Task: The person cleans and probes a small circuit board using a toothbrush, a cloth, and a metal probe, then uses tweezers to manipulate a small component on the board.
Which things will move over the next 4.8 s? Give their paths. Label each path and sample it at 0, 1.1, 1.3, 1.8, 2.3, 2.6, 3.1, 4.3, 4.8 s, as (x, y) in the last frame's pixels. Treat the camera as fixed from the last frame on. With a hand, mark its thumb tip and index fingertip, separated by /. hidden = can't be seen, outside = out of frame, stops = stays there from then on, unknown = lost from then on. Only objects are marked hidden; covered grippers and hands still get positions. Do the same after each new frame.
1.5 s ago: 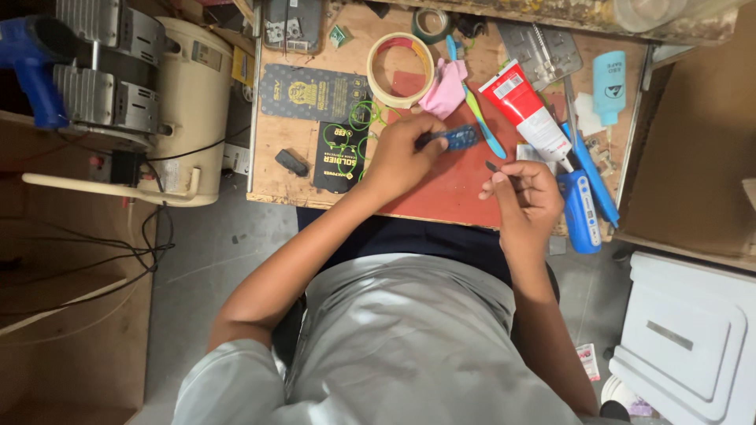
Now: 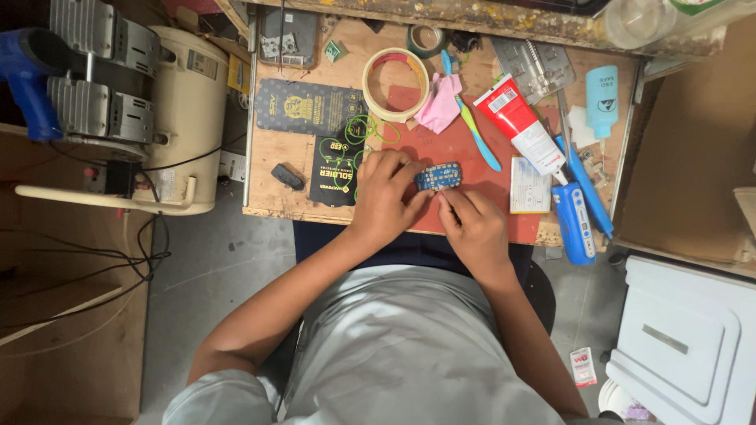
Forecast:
right hand: (441, 200)/(445, 192) (438, 198)/(443, 191) (436, 195)/(441, 191) (439, 193)/(444, 189) (440, 193)/(444, 187) (445, 188)/(448, 182) (443, 183)/(447, 180) (443, 173)/(447, 172) (448, 172)/(453, 174)

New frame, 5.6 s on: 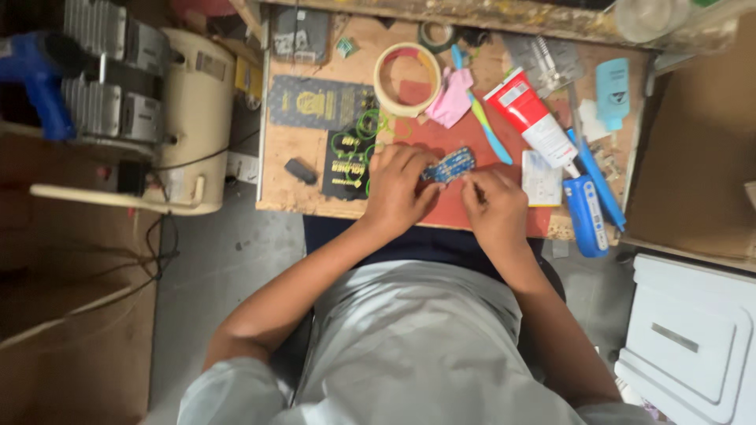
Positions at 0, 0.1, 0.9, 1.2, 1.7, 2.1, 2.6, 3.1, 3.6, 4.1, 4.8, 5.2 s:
small blue circuit board: (450, 165) (454, 164) (452, 171) (452, 170) (451, 169) (434, 172) (448, 170) (452, 172) (453, 170) (453, 170) (450, 177) (444, 180)
pink cloth: (451, 98) (451, 98) (451, 98) (451, 98) (475, 123) (459, 157) (486, 184) (490, 196) stops
metal tweezers: (574, 114) (574, 114) (574, 114) (574, 114) (574, 114) (574, 114) (574, 114) (574, 114) (574, 114) (578, 109) (454, 143) (426, 141)
small dark metal probe: (477, 191) (465, 201) (541, 150) hidden hidden hidden hidden hidden hidden hidden hidden hidden
right hand: (460, 189)/(464, 185) (462, 185)/(464, 181) (528, 140)/(532, 126) (505, 126)/(519, 109) (482, 137)/(491, 130) (461, 192)/(452, 171) (492, 195)/(490, 185) (548, 169)/(549, 164) (612, 176)/(610, 163) (574, 117)/(587, 119) (447, 149)/(444, 130) (413, 143)/(412, 133)

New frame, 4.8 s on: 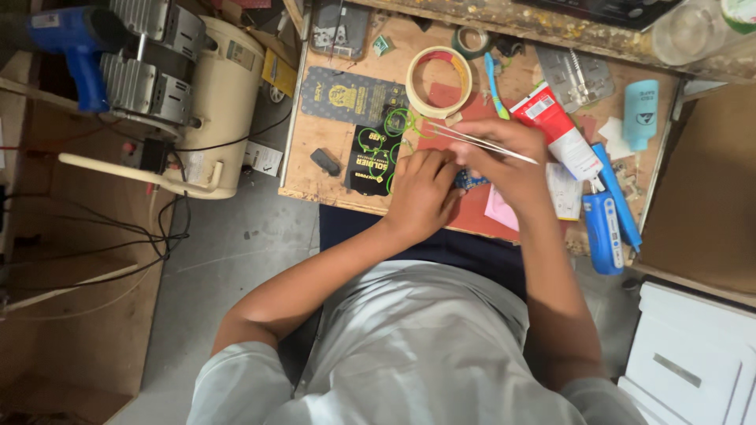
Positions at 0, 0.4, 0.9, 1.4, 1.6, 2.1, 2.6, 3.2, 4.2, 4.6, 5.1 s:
metal tweezers: (482, 143) (453, 139) (441, 138) (464, 134) (487, 139) (546, 172) (552, 180) (539, 214) (521, 209) (512, 238) (494, 240)
tiny silver component: hidden hidden hidden hidden (426, 131) (490, 156) (497, 163) (482, 199) (468, 195) stops
left hand: (461, 195)/(461, 163) (459, 191)/(459, 165) (461, 189)/(457, 168) (462, 192)/(459, 165) (460, 192)/(462, 160) (459, 192)/(465, 163) (451, 189)/(460, 179) (434, 162)/(443, 143) (432, 161)/(441, 142) (433, 160)/(440, 144) (434, 162)/(438, 148)
right hand: (468, 151)/(466, 132) (434, 142)/(434, 133) (423, 142)/(426, 131) (445, 133)/(443, 129) (478, 137)/(473, 133) (536, 167)/(533, 164) (539, 175)/(536, 172) (520, 214)/(519, 207) (504, 211)/(501, 201) (498, 229)/(503, 222) (481, 228)/(493, 233)

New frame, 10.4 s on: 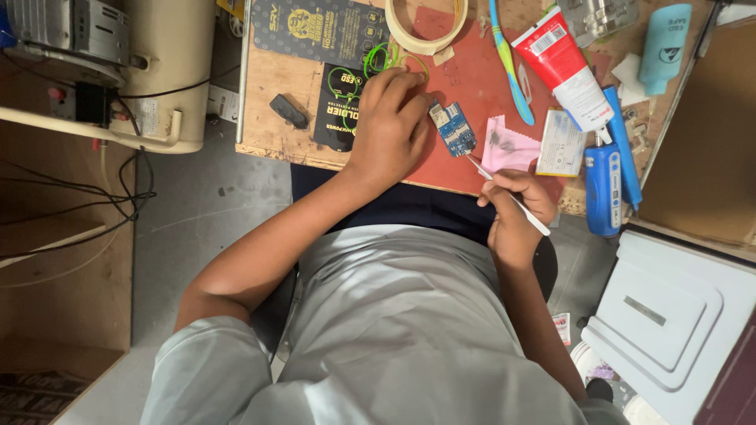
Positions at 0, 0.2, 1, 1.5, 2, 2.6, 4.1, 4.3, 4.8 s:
metal tweezers: (508, 195) (509, 195) (517, 182) (520, 183) (520, 182) (520, 181) (519, 189) (507, 199) (504, 197)

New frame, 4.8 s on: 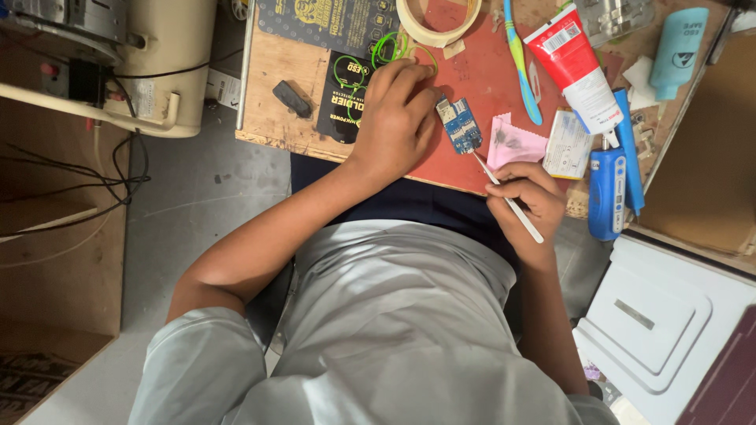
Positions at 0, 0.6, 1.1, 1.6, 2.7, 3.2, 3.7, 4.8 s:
small blue circuit board: (459, 125) (458, 126) (459, 126) (458, 126) (458, 127) (458, 126) (459, 127) (466, 140)
metal tweezers: (507, 197) (507, 198) (506, 197) (508, 198) (508, 197) (498, 199) (515, 196) (525, 178)
left hand: (435, 113)/(442, 92) (433, 112)/(442, 91) (433, 112)/(442, 92) (433, 112)/(443, 92) (432, 113)/(439, 94) (433, 112)/(438, 94) (434, 112)/(437, 95) (456, 145)/(476, 121)
right hand: (489, 191)/(495, 187) (489, 188)/(494, 186) (490, 189)/(494, 186) (492, 191)/(496, 188) (491, 187)/(496, 186) (484, 188)/(489, 187) (497, 182)/(505, 183) (515, 163)/(520, 148)

